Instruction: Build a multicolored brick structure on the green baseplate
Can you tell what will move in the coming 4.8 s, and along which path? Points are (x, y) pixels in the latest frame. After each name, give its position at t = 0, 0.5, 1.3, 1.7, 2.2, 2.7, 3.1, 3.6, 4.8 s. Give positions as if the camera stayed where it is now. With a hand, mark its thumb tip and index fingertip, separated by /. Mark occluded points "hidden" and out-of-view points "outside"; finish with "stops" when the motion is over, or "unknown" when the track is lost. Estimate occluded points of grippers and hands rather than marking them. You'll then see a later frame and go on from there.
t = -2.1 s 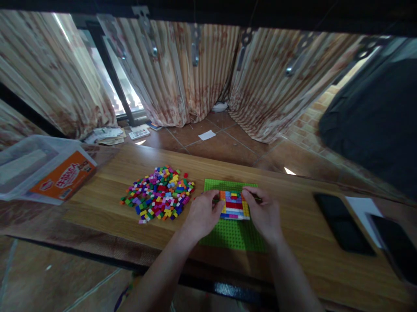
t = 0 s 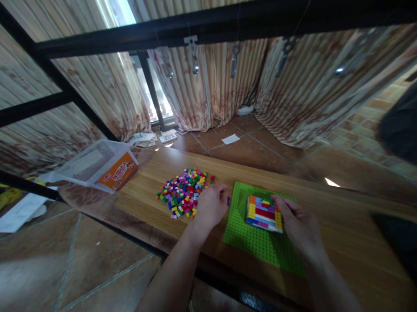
left hand: (224, 193)/(229, 191) (208, 188)/(213, 183) (227, 190)/(228, 182) (255, 209)/(257, 193) (251, 207)/(254, 198) (241, 204)/(253, 199) (244, 207)/(259, 198) (245, 210)/(258, 197) (243, 213)/(259, 195)
right hand: (277, 199)/(270, 199) (276, 201)/(269, 201) (286, 199)/(279, 196) (259, 207)/(255, 203) (272, 203)/(269, 203) (264, 198)/(261, 198) (262, 198)/(258, 196) (271, 196)/(266, 194) (264, 195)/(257, 196)

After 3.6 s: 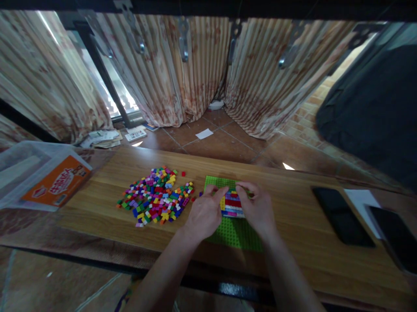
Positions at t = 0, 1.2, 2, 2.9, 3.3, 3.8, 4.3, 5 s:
left hand: (215, 204)/(228, 189) (214, 207)/(228, 187) (221, 194)/(222, 186) (227, 197)/(224, 183) (229, 197)/(225, 185) (216, 195)/(223, 190) (217, 196)/(226, 192) (220, 201)/(230, 193)
right hand: (237, 187)/(233, 186) (232, 187)/(227, 188) (234, 190)/(229, 188) (228, 194)/(225, 191) (228, 195)/(225, 198) (243, 189)/(242, 190) (230, 193)/(228, 195) (236, 189)/(234, 189)

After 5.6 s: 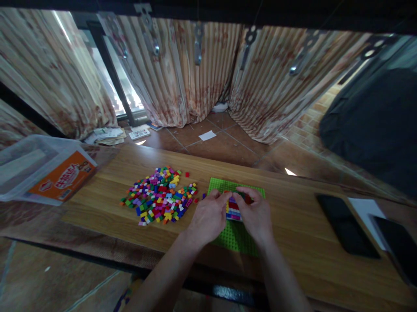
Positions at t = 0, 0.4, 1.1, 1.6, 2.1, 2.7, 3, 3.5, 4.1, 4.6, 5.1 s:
small red brick: (197, 200) (197, 200) (197, 200) (197, 200) (197, 200) (197, 200) (197, 200) (197, 200) (197, 200) (196, 198) (235, 200)
left hand: (223, 204)/(233, 196) (223, 204)/(232, 196) (225, 199)/(232, 195) (231, 199)/(234, 188) (222, 199)/(230, 195) (226, 203)/(232, 199) (226, 204)/(232, 199) (226, 203)/(233, 198) (187, 196)/(194, 195) (194, 196)/(199, 199) (231, 207)/(238, 206)
right hand: (236, 193)/(235, 190) (236, 192)/(235, 190) (259, 189)/(252, 189) (237, 200)/(233, 199) (236, 198)/(232, 198) (240, 194)/(239, 189) (236, 194)/(235, 190) (238, 192)/(236, 189) (261, 188)/(255, 190) (259, 188)/(252, 190) (238, 204)/(233, 199)

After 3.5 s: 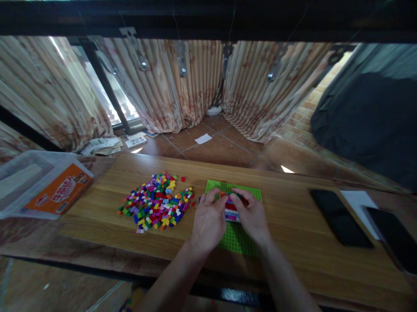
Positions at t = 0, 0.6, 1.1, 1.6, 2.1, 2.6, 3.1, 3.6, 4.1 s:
small red brick: (193, 204) (193, 204) (193, 202) (229, 202) (233, 202) (239, 202) (239, 202) hidden hidden
left hand: (222, 205)/(229, 199) (184, 201)/(191, 199) (191, 200)/(196, 202) (226, 208)/(233, 207) (228, 208)/(232, 199) (217, 202)/(216, 193) (222, 206)/(223, 198) (222, 206)/(221, 198) (192, 197)/(197, 191)
right hand: (233, 194)/(231, 191) (254, 188)/(249, 190) (252, 188)/(247, 191) (232, 206)/(228, 201) (237, 207)/(232, 207) (241, 201)/(238, 202) (239, 200)/(239, 202) (246, 198)/(245, 198) (251, 197)/(248, 199)

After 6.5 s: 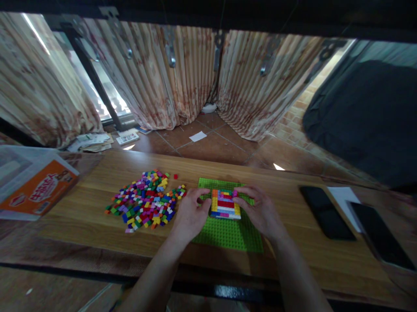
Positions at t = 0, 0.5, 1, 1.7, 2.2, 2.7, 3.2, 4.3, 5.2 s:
left hand: (207, 200)/(210, 193) (212, 205)/(217, 194) (213, 205)/(218, 195) (209, 203)/(213, 194) (162, 193)/(169, 191) (147, 192)/(154, 182) (161, 189)/(164, 190) (212, 191)/(216, 189) (218, 189)/(223, 189)
right hand: (234, 197)/(232, 193) (232, 197)/(230, 193) (232, 197)/(229, 193) (236, 198)/(236, 186) (242, 196)/(240, 193) (239, 198)/(237, 195) stops

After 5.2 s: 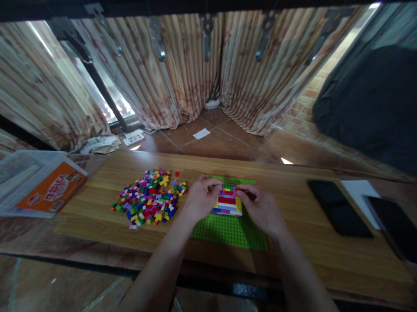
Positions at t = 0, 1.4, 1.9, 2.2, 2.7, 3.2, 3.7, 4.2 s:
left hand: (219, 185)/(225, 185) (170, 187)/(175, 187) (173, 194)/(178, 190) (177, 194)/(180, 193) (179, 187)/(182, 189) (210, 192)/(215, 186) (212, 194)/(218, 184) (217, 193)/(224, 182)

